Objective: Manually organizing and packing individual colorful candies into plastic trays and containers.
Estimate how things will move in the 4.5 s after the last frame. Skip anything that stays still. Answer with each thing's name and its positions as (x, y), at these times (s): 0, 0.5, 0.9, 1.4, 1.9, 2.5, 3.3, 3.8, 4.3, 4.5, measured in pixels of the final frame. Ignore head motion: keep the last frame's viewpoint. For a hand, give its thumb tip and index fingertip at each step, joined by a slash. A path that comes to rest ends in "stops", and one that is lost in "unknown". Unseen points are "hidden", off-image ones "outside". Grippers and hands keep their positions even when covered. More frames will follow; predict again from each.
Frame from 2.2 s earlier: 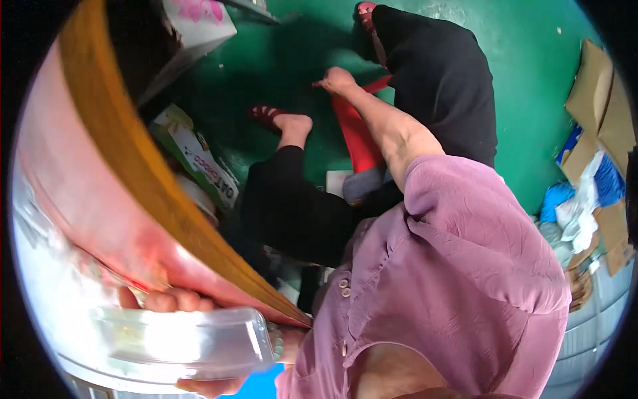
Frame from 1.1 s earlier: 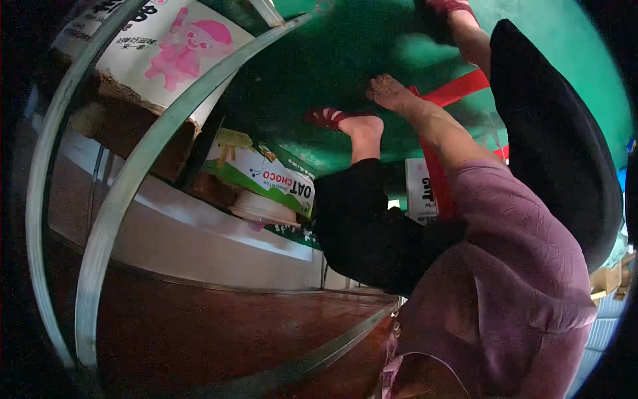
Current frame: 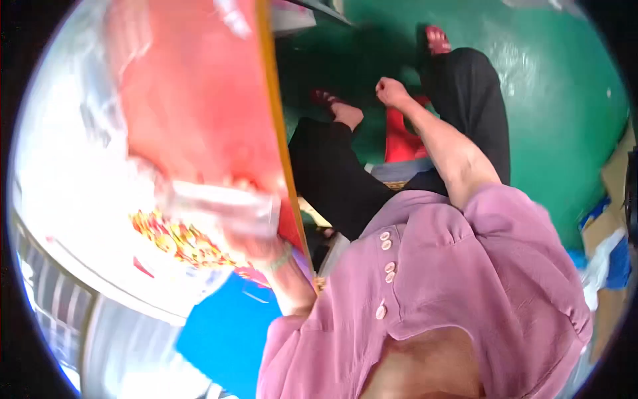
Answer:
stack of clear plastic trays: (221, 208) (290, 240) (280, 264) (261, 265) (291, 265) (300, 260) (264, 242) (253, 205) (250, 187) (253, 183)
small yellow wrapped candy: hidden (418, 95) (209, 244) hidden hidden hidden hidden hidden hidden hidden
clear plastic tray: hidden hidden hidden hidden hidden hidden (165, 28) outside (151, 27) (151, 27)
left hand: (201, 218)/(204, 183) (308, 249)/(274, 219) (274, 272)/(268, 245) (268, 269)/(258, 249) (303, 268)/(286, 256) (313, 267)/(293, 254) (263, 248)/(254, 228) (247, 210)/(241, 187) (253, 195)/(240, 164) (265, 196)/(246, 161)
right hand: (377, 92)/(376, 91) (397, 98)/(389, 84) (212, 255)/(206, 246) (280, 283)/(281, 267) (310, 277)/(312, 271) (323, 265)/(319, 259) outside/(171, 7) unknown

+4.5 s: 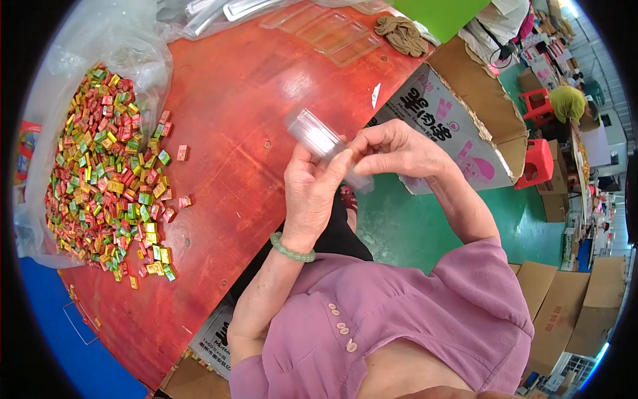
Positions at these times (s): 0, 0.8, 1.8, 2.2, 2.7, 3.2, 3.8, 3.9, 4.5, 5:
stack of clear plastic trays: (329, 149) (320, 153) (331, 158) (339, 158) (330, 159) (326, 161) (322, 161) stops
clear plastic tray: hidden hidden hidden hidden (379, 93) (380, 72) (378, 86) stops
left hand: (345, 155)/(336, 137) (328, 153)/(326, 139) (349, 169)/(341, 149) (359, 170)/(346, 149) (347, 163)/(337, 147) (336, 167)/(330, 147) (332, 161)/(330, 147) (333, 162)/(332, 147) (335, 168)/(334, 149) (333, 171)/(331, 151)
right hand: (357, 172)/(351, 166) (401, 71)/(391, 61) (360, 188)/(355, 180) (366, 189)/(363, 181) (417, 97)/(407, 88) (418, 79)/(402, 65) (391, 37)/(399, 36) (395, 37)/(402, 36) (408, 98)/(398, 79) (398, 90)/(396, 78)

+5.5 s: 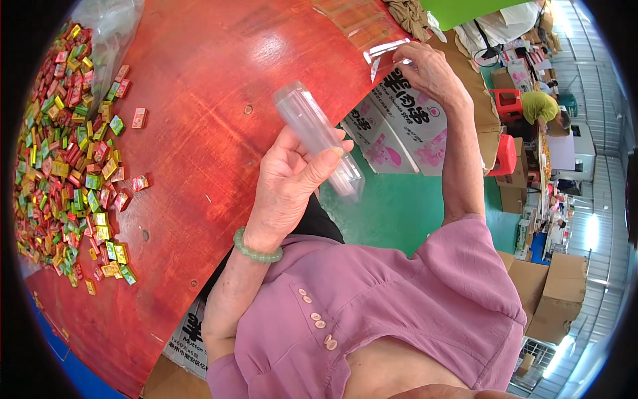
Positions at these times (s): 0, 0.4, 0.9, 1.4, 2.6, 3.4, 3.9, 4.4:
stack of clear plastic trays: (319, 142) (320, 141) (307, 131) (249, 125) (182, 93) (187, 93) (173, 95) (167, 95)
clear plastic tray: hidden hidden hidden (262, 102) outside outside stops
clear plastic tray: hidden hidden hidden hidden hidden hidden (161, 79) (209, 18)
left hand: (335, 149)/(330, 124) (328, 136)/(329, 122) (329, 143)/(313, 115) (269, 126)/(261, 107) (170, 87)/(188, 80) (191, 92)/(193, 76) (177, 91)/(181, 76) (168, 89)/(173, 77)
right hand: (404, 64)/(400, 58) (402, 56)/(396, 49) (338, 177)/(331, 161) (302, 119)/(301, 124) outside (215, 103)/(221, 106) (213, 82)/(217, 88) (265, 14)/(253, 10)

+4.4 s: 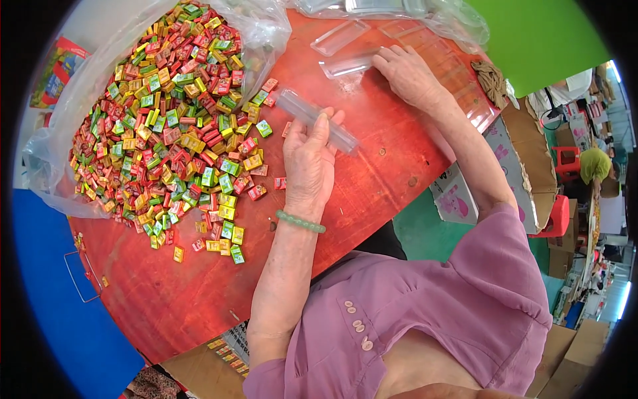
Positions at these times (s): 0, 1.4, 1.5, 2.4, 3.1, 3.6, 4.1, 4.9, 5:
stack of clear plastic trays: (317, 121) (332, 120) (322, 123) (328, 120) (335, 119) (346, 124) (372, 138) (357, 133) (362, 135)
clear plastic tray: (351, 65) (348, 48) stops
clear plastic tray: hidden (338, 108) (357, 88) (360, 61) stops
left hand: (322, 117)/(321, 107) (341, 119)/(342, 107) (333, 118)/(333, 107) (338, 118)/(335, 108) (346, 117)/(341, 109) (358, 125)/(352, 113) (381, 143)/(377, 123) (365, 132)/(361, 119) (368, 133)/(365, 120)
right hand: (389, 70)/(380, 64) (370, 124)/(369, 128) (379, 103)/(377, 104) (370, 118)/(366, 111) (412, 91)/(406, 84) (375, 136)/(373, 131) (390, 160)/(386, 161) (428, 106)/(415, 90) (428, 108)/(418, 91)

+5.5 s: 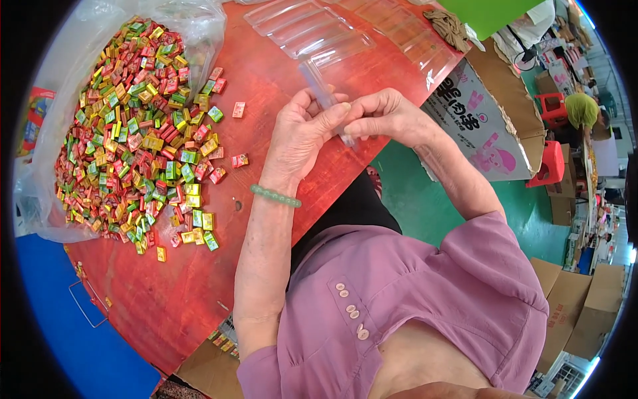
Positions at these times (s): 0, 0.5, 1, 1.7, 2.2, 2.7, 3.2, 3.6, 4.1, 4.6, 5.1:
stack of clear plastic trays: (329, 104) (319, 120) (328, 136) (349, 146) (351, 146) (347, 143) (367, 157) (356, 156) (356, 160) (354, 148) (314, 109)
clear plastic tray: hidden hidden hidden (359, 117) (361, 83) stops
clear plastic tray: hidden hidden hidden hidden hidden hidden hidden (398, 93) (383, 98) stops
left hand: (338, 104)/(333, 89) (334, 117)/(326, 106) (339, 136)/(330, 117) (362, 148)/(355, 128) (357, 146)/(353, 128) (365, 143)/(355, 124) (384, 163)/(376, 132) (372, 157)/(366, 132) (367, 157)/(361, 138) (368, 148)/(360, 127) (324, 112)/(322, 95)
right hand: (349, 133)/(346, 133) (395, 80)/(385, 73) (370, 121)/(364, 110) (392, 136)/(390, 136) (396, 90)/(386, 77) (373, 169)/(371, 161) (383, 178)/(379, 175) (426, 115)/(424, 111) (421, 105)/(405, 90) (417, 114)/(408, 96) (335, 146)/(332, 128)

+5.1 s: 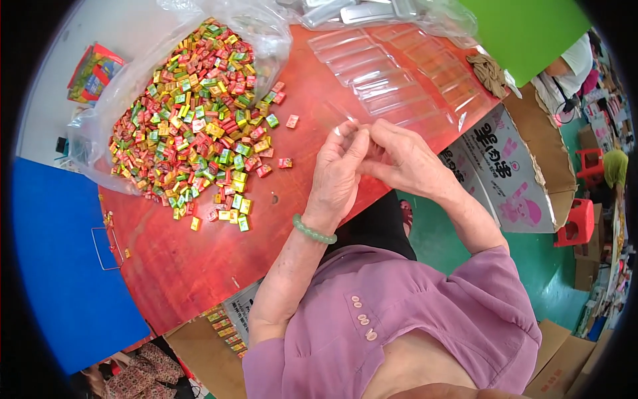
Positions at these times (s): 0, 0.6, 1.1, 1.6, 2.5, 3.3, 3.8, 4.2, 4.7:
stack of clear plastic trays: (354, 132) (371, 102) (325, 75) (332, 43) (347, 141) (365, 108) (343, 78) (298, 48) (285, 54)
clear plastic tray: (337, 40) (337, 40) (337, 40) (337, 40) (341, 38) (361, 37) (341, 36) stops
clear plastic tray: (347, 52) (347, 52) (347, 52) (347, 52) (349, 51) (371, 48) (350, 44) stops
clear plastic tray: (357, 64) (357, 64) (357, 64) (357, 64) (358, 63) (382, 58) (361, 53) stops
clear plastic tray: (368, 76) (368, 76) (368, 76) (368, 76) (366, 76) (390, 69) (372, 61) stops
clear plastic tray: (379, 87) (379, 87) (379, 87) (379, 87) (379, 87) (399, 82) (385, 69) stops
clear plastic tray: (390, 99) (390, 99) (390, 99) (390, 99) (390, 99) (408, 97) (403, 84) stops
clear plastic tray: (402, 111) (402, 111) (402, 111) (402, 111) (402, 111) (420, 109) (418, 102) (415, 95) (415, 95)
clear plastic bag of colorful candies: (184, 115) (185, 102) (178, 99) (179, 100) (194, 98) (194, 98) (194, 98) (182, 98) (177, 97)
left hand: (362, 136)/(363, 121) (317, 84)/(307, 56) (255, 60)/(255, 52) (248, 68)/(248, 63) (326, 34)/(309, 39) (354, 31)/(330, 40) (307, 40)/(288, 41) (270, 45)/(269, 41) (270, 42)/(273, 37)
right hand: (366, 166)/(367, 150) (384, 98)/(385, 94) (339, 80)/(342, 75) (343, 46)/(346, 44) (363, 141)/(362, 149) (392, 120)/(389, 129) (367, 85)/(370, 90) (326, 59)/(320, 54) (306, 70)/(301, 60)

